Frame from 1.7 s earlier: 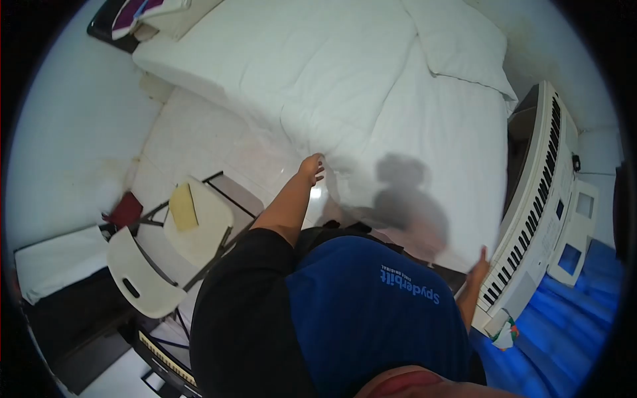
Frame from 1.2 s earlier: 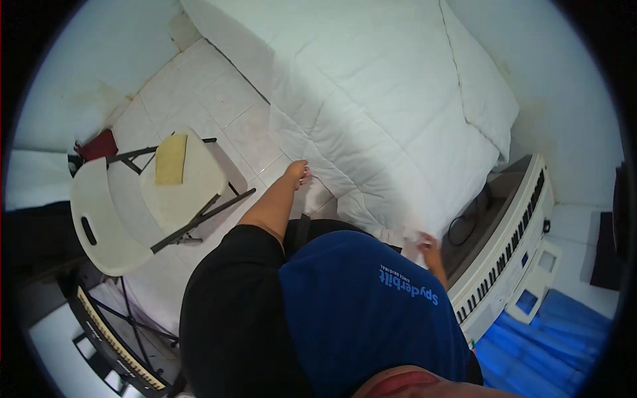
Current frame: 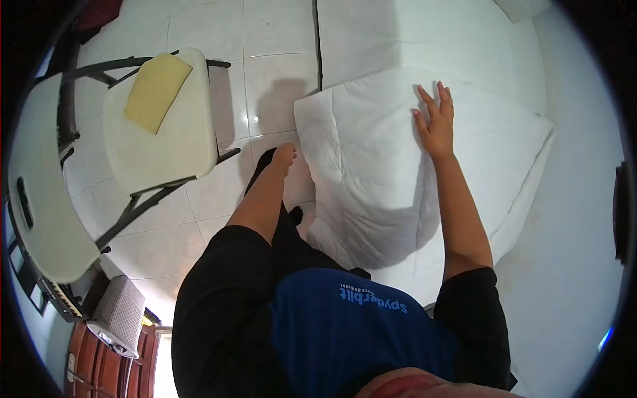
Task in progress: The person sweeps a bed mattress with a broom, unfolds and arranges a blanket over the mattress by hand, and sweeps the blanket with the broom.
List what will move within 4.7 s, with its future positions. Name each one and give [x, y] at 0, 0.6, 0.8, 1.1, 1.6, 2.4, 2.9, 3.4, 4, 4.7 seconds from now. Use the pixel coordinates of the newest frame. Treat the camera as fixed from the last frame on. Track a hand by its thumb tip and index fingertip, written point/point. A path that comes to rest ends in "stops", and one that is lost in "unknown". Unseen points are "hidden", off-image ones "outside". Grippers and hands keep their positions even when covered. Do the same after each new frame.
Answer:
white quilted blanket: [408, 169] [380, 167] [380, 167] [380, 164] [380, 156] [450, 159] [459, 162] [462, 180] [432, 163] [432, 163]
left hand: [293, 143]/[296, 146] [297, 125]/[296, 125] [300, 120]/[298, 123] [283, 116]/[288, 119] [216, 90]/[219, 93] [366, 75]/[369, 68] [388, 56]/[382, 57] [405, 65]/[397, 54] [383, 287]/[405, 282] [385, 278]/[400, 263]
right hand: [419, 113]/[418, 95] [419, 106]/[414, 91] [423, 113]/[422, 99] [422, 105]/[415, 94] [436, 83]/[424, 77] [428, 69]/[431, 60] [435, 208]/[440, 197] [362, 292]/[365, 285] [313, 337]/[315, 333] [345, 342]/[348, 337]

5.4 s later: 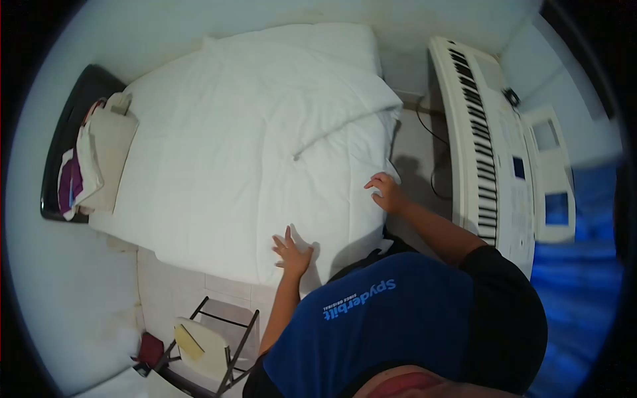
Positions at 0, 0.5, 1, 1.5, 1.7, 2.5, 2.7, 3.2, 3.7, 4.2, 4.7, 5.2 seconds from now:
white quilted blanket: [284, 159] [284, 159] [284, 159] [263, 143] [272, 125] [294, 128] [299, 131] [295, 130] [289, 122] [299, 121] [285, 134] [275, 151]
left hand: [314, 251]/[289, 232] [328, 231]/[288, 229] [327, 229]/[289, 231] [327, 229]/[286, 230] [326, 216]/[288, 220] [343, 172]/[320, 163] [343, 162]/[326, 158] [348, 161]/[346, 165] [350, 153]/[345, 161] [349, 158]/[339, 155] [350, 172]/[343, 177] [337, 205]/[316, 202]
right hand: [373, 197]/[367, 189] [337, 127]/[340, 125] [331, 131]/[336, 130] [338, 97]/[335, 96] [373, 33]/[371, 31] [399, 52]/[403, 48] [391, 51]/[392, 56] [397, 57]/[405, 56] [371, 24]/[373, 18] [384, 22]/[388, 22] [364, 42]/[367, 35] [357, 125]/[332, 107]

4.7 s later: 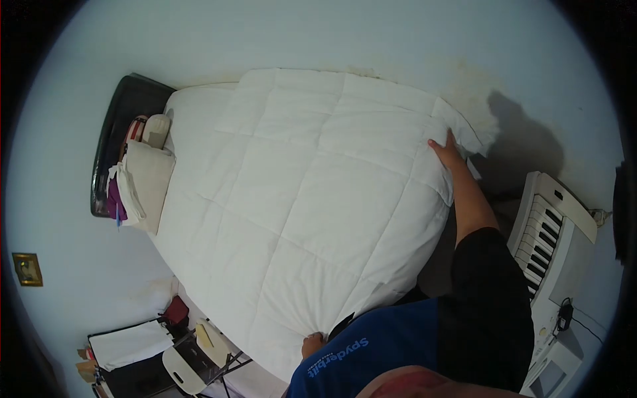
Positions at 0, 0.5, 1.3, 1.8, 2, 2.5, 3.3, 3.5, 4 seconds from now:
left hand: [325, 340]/[320, 338] [304, 356]/[289, 349] [296, 354]/[267, 354] [297, 351]/[268, 352] [295, 351]/[267, 351] [260, 378]/[266, 368] [244, 391]/[247, 386] [238, 385]/[241, 380] [200, 358]/[201, 353]
right hand: [434, 146]/[445, 131] [346, 313]/[329, 286] [340, 321]/[319, 284] [339, 320]/[327, 297] [337, 330]/[335, 319] [294, 385]/[299, 378] [301, 378]/[303, 362] [304, 376]/[306, 360] [236, 335]/[234, 329]

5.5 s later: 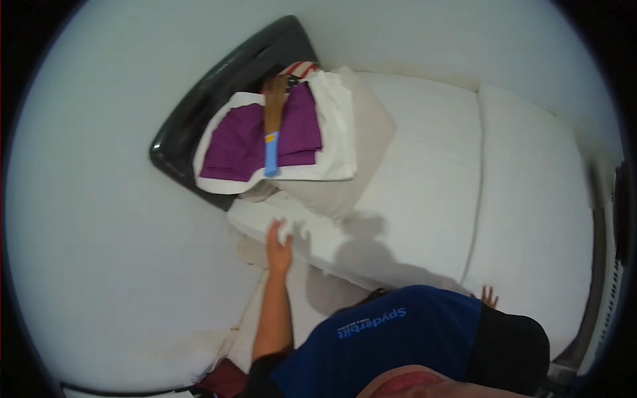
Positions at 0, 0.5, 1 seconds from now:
stick broom with blue handle: [273, 124] [270, 117] [365, 126]
left hand: [291, 236]/[283, 222] [276, 160]/[269, 146] [362, 229]/[359, 191]
right hand: [469, 309]/[471, 293] [454, 305]/[458, 298] [369, 221]/[382, 198]

